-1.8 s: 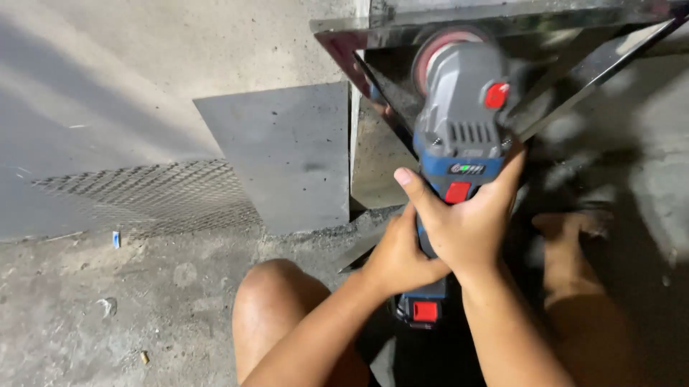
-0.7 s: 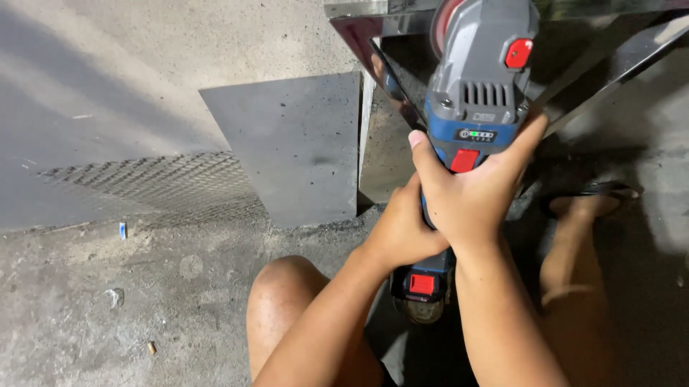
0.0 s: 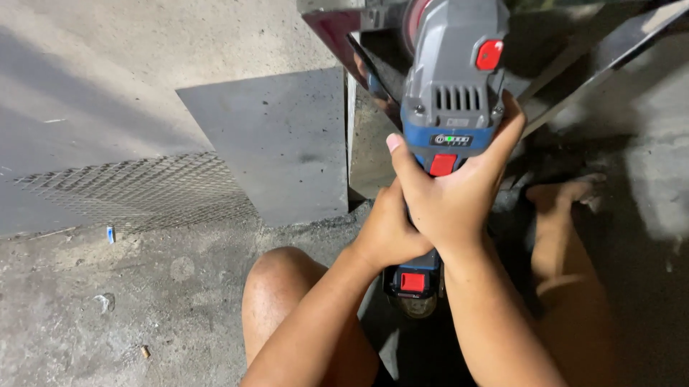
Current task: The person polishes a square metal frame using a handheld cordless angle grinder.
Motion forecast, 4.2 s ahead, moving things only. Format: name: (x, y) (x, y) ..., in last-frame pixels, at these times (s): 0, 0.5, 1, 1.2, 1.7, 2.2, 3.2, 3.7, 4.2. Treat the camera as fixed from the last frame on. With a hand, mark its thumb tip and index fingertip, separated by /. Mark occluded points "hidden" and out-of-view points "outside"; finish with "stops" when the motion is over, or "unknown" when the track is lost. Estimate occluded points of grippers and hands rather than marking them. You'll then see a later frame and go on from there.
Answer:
blue and gray cordless angle grinder: (445, 157) (435, 153) (402, 154) (395, 152) (438, 147) (433, 141) (390, 144) (406, 148) (393, 148)
left hand: (438, 225)/(429, 189) (437, 219)/(423, 182) (418, 222)/(402, 181) (414, 218)/(397, 179) (436, 224)/(425, 178) (431, 223)/(417, 176) (414, 215)/(392, 172) (415, 223)/(394, 180) (415, 218)/(393, 173)
right hand: (402, 144)/(489, 87) (381, 142)/(450, 80) (353, 146)/(409, 79) (344, 146)/(388, 83) (387, 136)/(435, 93) (382, 129)/(432, 85) (336, 141)/(375, 78) (353, 144)/(392, 91) (340, 146)/(379, 80)

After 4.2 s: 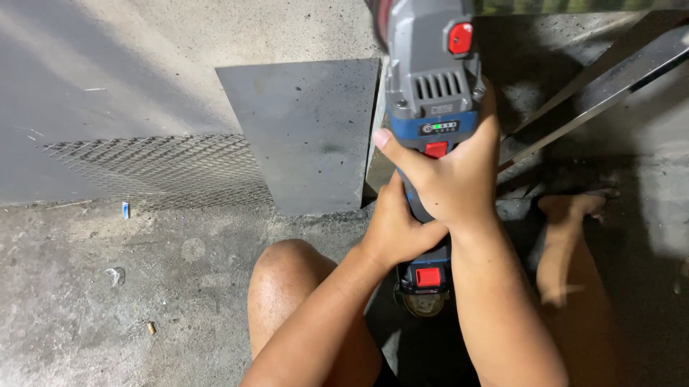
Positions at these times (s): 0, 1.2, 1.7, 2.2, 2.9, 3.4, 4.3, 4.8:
blue and gray cordless angle grinder: (436, 143) (442, 151) (432, 155) (425, 156) (410, 162) (422, 166) (428, 164) (434, 178)
left hand: (448, 216)/(428, 170) (453, 225)/(436, 179) (447, 226)/(426, 181) (450, 226)/(429, 185) (445, 226)/(430, 196) (448, 233)/(432, 197) (447, 232)/(430, 197) (453, 245)/(435, 209)
right hand: (388, 137)/(437, 74) (395, 142)/(463, 80) (388, 151)/(441, 86) (381, 153)/(436, 87) (366, 163)/(414, 88) (380, 162)/(432, 90) (382, 159)/(435, 92) (389, 174)/(436, 105)

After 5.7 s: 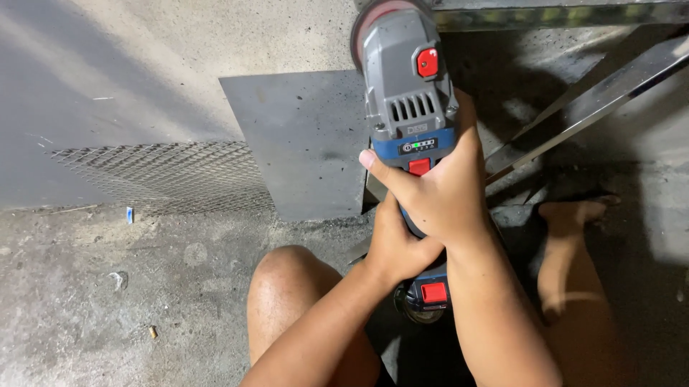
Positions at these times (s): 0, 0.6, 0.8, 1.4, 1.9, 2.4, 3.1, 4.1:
blue and gray cordless angle grinder: (419, 160) (428, 171) (419, 158) (431, 167) (440, 177) (424, 161) (426, 175) (418, 159)
left hand: (445, 227)/(427, 188) (448, 236)/(431, 202) (444, 222)/(428, 186) (451, 231)/(434, 197) (453, 241)/(439, 205) (446, 226)/(428, 188) (447, 240)/(431, 206) (441, 225)/(425, 187)
right hand: (374, 158)/(423, 89) (383, 164)/(429, 106) (374, 153)/(425, 85) (384, 162)/(430, 101) (394, 171)/(437, 117) (376, 156)/(422, 95) (381, 170)/(425, 106) (371, 156)/(418, 89)

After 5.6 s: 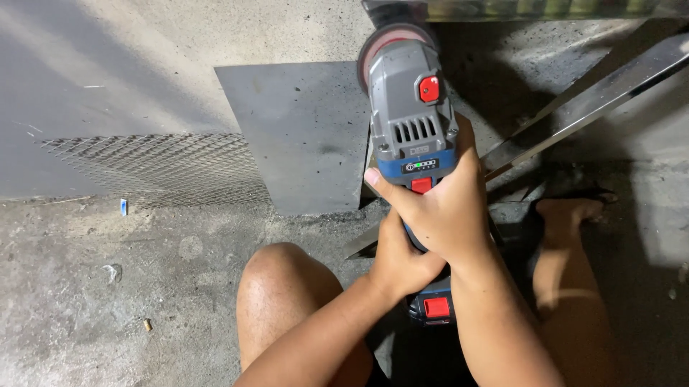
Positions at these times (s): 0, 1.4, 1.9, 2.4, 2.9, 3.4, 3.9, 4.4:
blue and gray cordless angle grinder: (421, 178) (437, 183) (434, 163) (440, 179) (433, 165) (435, 180) (433, 175) (425, 180)
left hand: (447, 240)/(433, 208) (453, 248)/(441, 213) (453, 231)/(438, 195) (455, 245)/(443, 207) (451, 232)/(439, 198) (452, 244)/(439, 207) (453, 241)/(437, 203) (447, 241)/(435, 203)
right hand: (377, 178)/(423, 117) (394, 178)/(436, 130) (389, 157)/(438, 94) (397, 173)/(444, 122) (388, 161)/(439, 98) (392, 174)/(439, 121) (388, 170)/(432, 112) (380, 175)/(428, 115)

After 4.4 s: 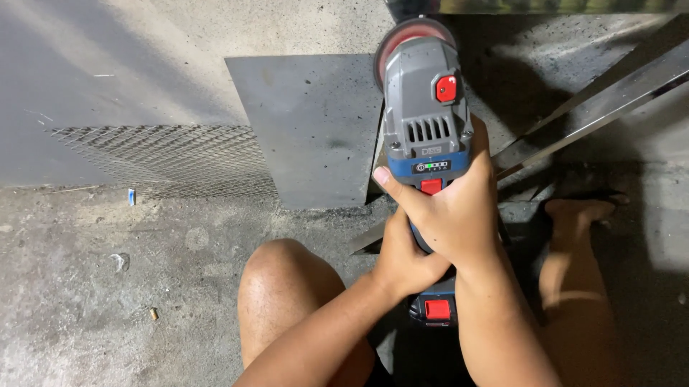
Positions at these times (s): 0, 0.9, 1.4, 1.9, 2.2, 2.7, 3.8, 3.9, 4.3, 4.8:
blue and gray cordless angle grinder: (431, 181) (438, 178) (424, 176) (432, 177) (427, 161) (430, 154) (430, 167) (433, 172) (440, 181) (454, 191)
left hand: (452, 243)/(440, 204) (456, 242)/(442, 204) (451, 236)/(437, 201) (454, 239)/(440, 203) (452, 226)/(438, 193) (454, 221)/(437, 183) (455, 230)/(441, 193) (456, 235)/(440, 197) (458, 244)/(445, 206) (467, 253)/(454, 218)
right hand: (386, 175)/(436, 115) (393, 172)/(442, 118) (379, 175)/(429, 113) (385, 175)/(433, 112) (379, 158)/(434, 87) (378, 150)/(428, 80) (382, 163)/(433, 90) (384, 167)/(434, 97) (394, 177)/(440, 114) (409, 183)/(455, 127)

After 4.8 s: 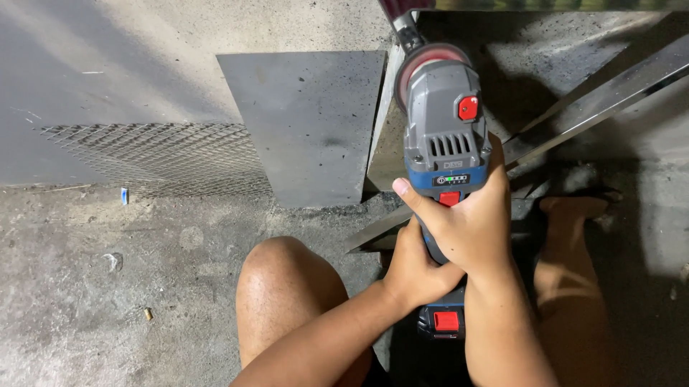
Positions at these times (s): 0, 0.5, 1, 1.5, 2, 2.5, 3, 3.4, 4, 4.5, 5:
blue and gray cordless angle grinder: (450, 192) (445, 170) (453, 184) (440, 163) (460, 185) (450, 190) (444, 195) (444, 189) (449, 195) (436, 174) (443, 181)
left hand: (463, 255)/(451, 220) (459, 236)/(444, 203) (463, 250)/(449, 212) (456, 231)/(443, 195) (468, 251)/(457, 214) (470, 248)/(464, 211) (466, 251)/(458, 215) (466, 252)/(454, 219) (472, 260)/(458, 224) (464, 237)/(448, 200) (466, 248)/(450, 212)
right hand: (405, 186)/(451, 129) (397, 165)/(444, 105) (407, 178)/(451, 122) (391, 156)/(439, 100) (414, 176)/(454, 123) (406, 197)/(455, 121) (407, 204)/(438, 136) (406, 190)/(440, 128) (411, 193)/(445, 126) (400, 174)/(438, 102) (408, 181)/(446, 113)

